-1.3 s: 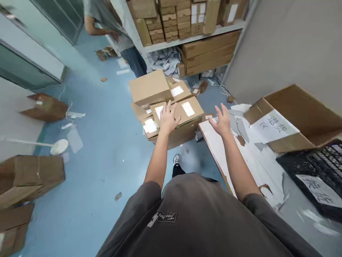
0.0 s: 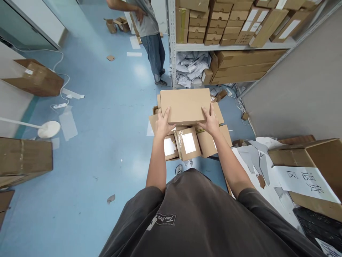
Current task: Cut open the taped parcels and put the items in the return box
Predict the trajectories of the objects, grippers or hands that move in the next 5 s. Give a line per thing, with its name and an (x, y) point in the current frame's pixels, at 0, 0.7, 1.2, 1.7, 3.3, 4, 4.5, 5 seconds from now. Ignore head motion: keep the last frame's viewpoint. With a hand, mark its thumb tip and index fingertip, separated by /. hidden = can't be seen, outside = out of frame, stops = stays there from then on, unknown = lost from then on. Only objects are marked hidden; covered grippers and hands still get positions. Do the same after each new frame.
taped brown cardboard parcel: (185, 106) (272, 135) (320, 218) (279, 206) (272, 198) (275, 203) (284, 223) (287, 212)
left hand: (175, 125)/(168, 106) (235, 143)/(247, 123) (279, 202)/(298, 191) (255, 195)/(266, 186) unknown
right hand: (197, 124)/(202, 105) (262, 159)/(292, 149) (295, 232)/(330, 237) (263, 216)/(278, 219) (249, 216)/(253, 211) (255, 214)/(268, 211) (295, 226)/(300, 224) (300, 217)/(308, 218)

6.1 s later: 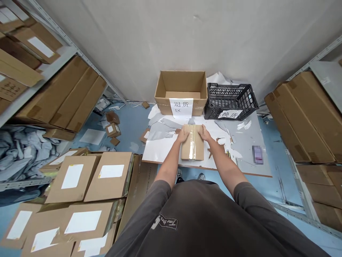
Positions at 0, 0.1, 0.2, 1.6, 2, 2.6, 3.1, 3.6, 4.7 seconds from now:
taped brown cardboard parcel: (192, 142) (193, 142) (193, 142) (193, 132) (193, 131) (193, 140) (194, 134) (192, 132) (192, 137)
yellow and black utility knife: (229, 154) (229, 154) (229, 154) (229, 154) (229, 154) (229, 154) (229, 154) (233, 156) (228, 143)
left hand: (190, 132)/(183, 125) (188, 139)/(184, 129) (188, 150)/(184, 137) (186, 123)/(182, 118) (190, 143)/(186, 129) (189, 124)/(184, 119) (190, 131)/(183, 124) (189, 136)/(186, 127) (190, 142)/(185, 133)
right hand: (198, 130)/(201, 123) (200, 139)/(203, 130) (201, 150)/(202, 139) (201, 122)/(205, 118) (198, 143)/(200, 131) (200, 122)/(202, 120) (200, 131)/(203, 123) (230, 157)/(232, 152) (222, 143)/(223, 142)

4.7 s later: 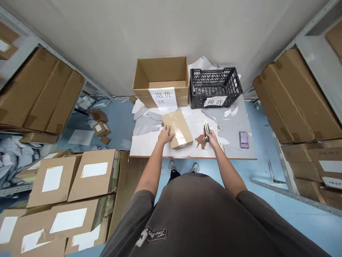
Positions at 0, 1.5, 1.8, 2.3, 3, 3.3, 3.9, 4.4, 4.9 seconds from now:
yellow and black utility knife: (206, 132) (170, 120) (170, 119) (169, 118) (168, 118) (167, 117) (169, 119) (180, 130) (193, 142)
right hand: (206, 133)/(207, 131) (177, 122)/(177, 119) (177, 121)/(176, 117) (175, 120)/(176, 117) (174, 119)/(176, 118) (170, 119)/(174, 116) (173, 124)/(178, 120) (185, 134)/(187, 131) (197, 146)/(197, 142)

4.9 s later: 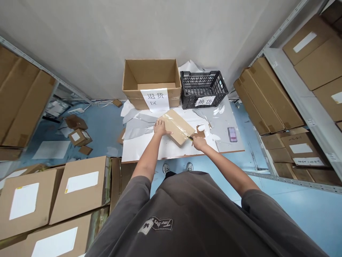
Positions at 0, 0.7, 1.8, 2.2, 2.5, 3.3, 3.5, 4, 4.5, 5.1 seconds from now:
taped brown cardboard parcel: (177, 128) (175, 127) (166, 134) (165, 134) (165, 134) stops
yellow and black utility knife: (192, 138) (192, 124) (190, 135) (191, 140) (195, 137) (190, 134) (190, 134) (193, 130) (188, 133) (182, 128)
left hand: (172, 133)/(164, 120) (178, 140)/(183, 132) (177, 145)/(179, 131) (177, 145)/(179, 132) (177, 134)/(178, 127) (176, 132)/(177, 127) (176, 132)/(177, 127) (176, 132)/(177, 128) (161, 136)/(157, 126) (163, 137)/(156, 129)
right hand: (194, 143)/(194, 140) (189, 132)/(192, 127) (191, 135)/(193, 138) (191, 139)/(193, 142) (198, 135)/(196, 139) (191, 137)/(191, 133) (191, 137)/(191, 133) (195, 133)/(194, 130) (181, 136)/(186, 133) (176, 133)/(182, 131)

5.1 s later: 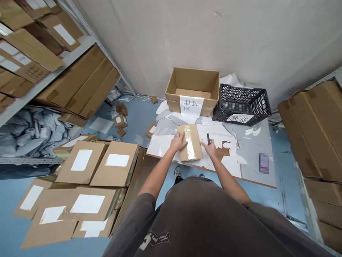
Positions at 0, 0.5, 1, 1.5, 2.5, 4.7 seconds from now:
yellow and black utility knife: (208, 139) (209, 133) (209, 138) (209, 147) (210, 149) (207, 148)
left hand: (187, 142)/(183, 132) (184, 141)/(176, 137) (191, 150)/(197, 142) (190, 152)/(196, 142) (194, 141)/(198, 134) (192, 152)/(183, 142)
right hand: (201, 142)/(207, 141) (202, 135)/(209, 134) (209, 139)/(209, 141) (207, 148)/(210, 151) (209, 150)/(209, 150) (204, 144)/(202, 146)

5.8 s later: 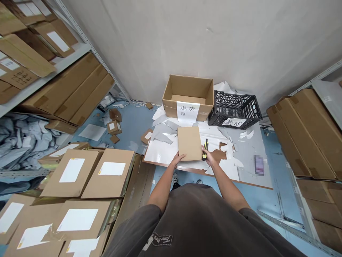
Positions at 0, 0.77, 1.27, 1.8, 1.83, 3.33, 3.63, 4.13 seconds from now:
yellow and black utility knife: (205, 150) (202, 146) (193, 128) (191, 128) (191, 128) hidden (199, 147) (207, 158)
left hand: (186, 153)/(184, 150) (180, 148)/(178, 147) (185, 146)/(184, 128) (188, 146)/(185, 129) stops
right hand: (204, 147)/(200, 146) (200, 145)/(194, 143) (191, 129)/(192, 129) stops

